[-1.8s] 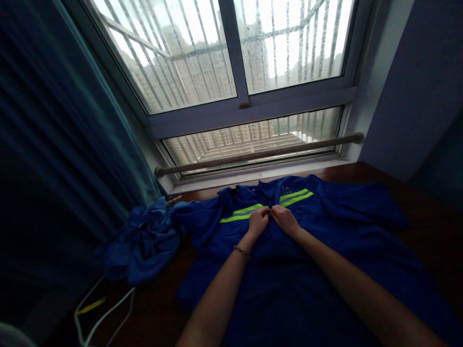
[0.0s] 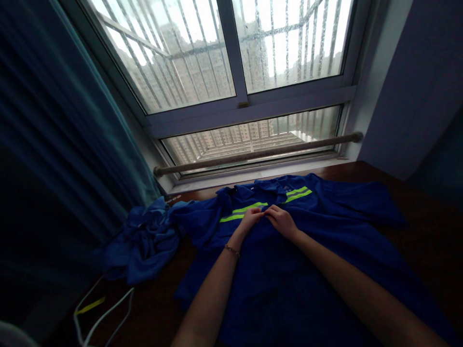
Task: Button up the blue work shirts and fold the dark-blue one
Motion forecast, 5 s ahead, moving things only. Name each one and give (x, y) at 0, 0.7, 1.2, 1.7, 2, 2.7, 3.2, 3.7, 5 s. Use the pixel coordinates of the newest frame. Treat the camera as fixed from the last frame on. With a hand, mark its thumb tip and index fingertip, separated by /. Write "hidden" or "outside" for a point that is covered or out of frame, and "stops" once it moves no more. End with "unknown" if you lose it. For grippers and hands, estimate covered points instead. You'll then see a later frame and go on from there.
left hand: (266, 213)/(261, 217) (264, 213)/(265, 216) (269, 213)/(269, 214) (258, 206)/(259, 203) (274, 208)/(274, 205) (279, 219)/(277, 219) (282, 219)/(278, 221) (282, 220)/(279, 220) (286, 227)/(286, 228)
right hand: (268, 216)/(265, 215) (268, 214)/(269, 216) (273, 211)/(269, 205) (302, 179)/(301, 179) (299, 178)/(299, 178) (283, 223)/(275, 220) (287, 225)/(282, 223) (289, 224)/(284, 224) (288, 227)/(289, 227)

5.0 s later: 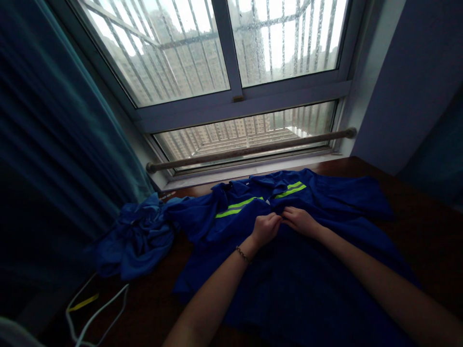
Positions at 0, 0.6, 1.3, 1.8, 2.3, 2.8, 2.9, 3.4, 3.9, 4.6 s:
left hand: (280, 221)/(280, 223) (276, 210)/(276, 213) (280, 219)/(272, 220) (281, 222)/(276, 222) (278, 221)/(272, 225) (277, 224)/(275, 231) (277, 224)/(276, 231) (280, 223)/(278, 226) (276, 226)/(282, 227) (275, 233)/(277, 236)
right hand: (282, 221)/(283, 221) (292, 206)/(289, 206) (287, 215)/(283, 216) (284, 227)/(281, 226) (283, 227)/(278, 225) (282, 229)/(282, 232) (282, 229)/(283, 232) (282, 228)/(282, 225) (284, 229)/(283, 229) (282, 229)/(281, 230)

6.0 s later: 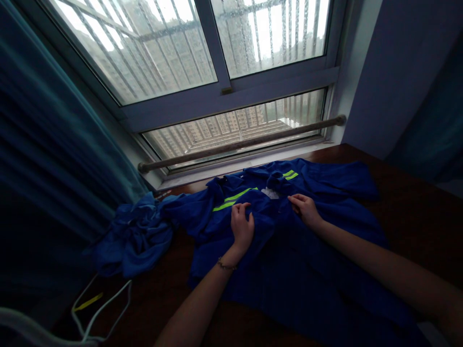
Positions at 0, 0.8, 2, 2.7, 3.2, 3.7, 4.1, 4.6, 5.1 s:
left hand: (251, 213)/(252, 207) (271, 223)/(269, 224) (275, 225)/(272, 225) (276, 229)/(273, 227) (276, 226)/(272, 228) (274, 225)/(271, 224) (273, 225)/(269, 225) (272, 227)/(266, 225) (275, 226)/(273, 225)
right hand: (289, 197)/(291, 200) (276, 225)/(273, 226) (274, 227)/(274, 224) (276, 229)/(274, 225) (274, 228)/(273, 223) (274, 223)/(273, 222) (276, 225)/(271, 223) (273, 226)/(273, 221) (275, 222)/(276, 220)

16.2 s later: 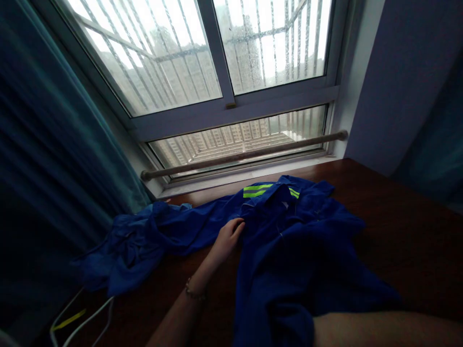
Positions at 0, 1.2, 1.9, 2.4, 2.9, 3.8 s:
dark-blue work shirt with reflective stripes: (286, 244) (269, 233) (272, 246) (273, 247) (265, 248) (265, 256)
left hand: (245, 227)/(246, 220) (210, 228)/(208, 212) unknown

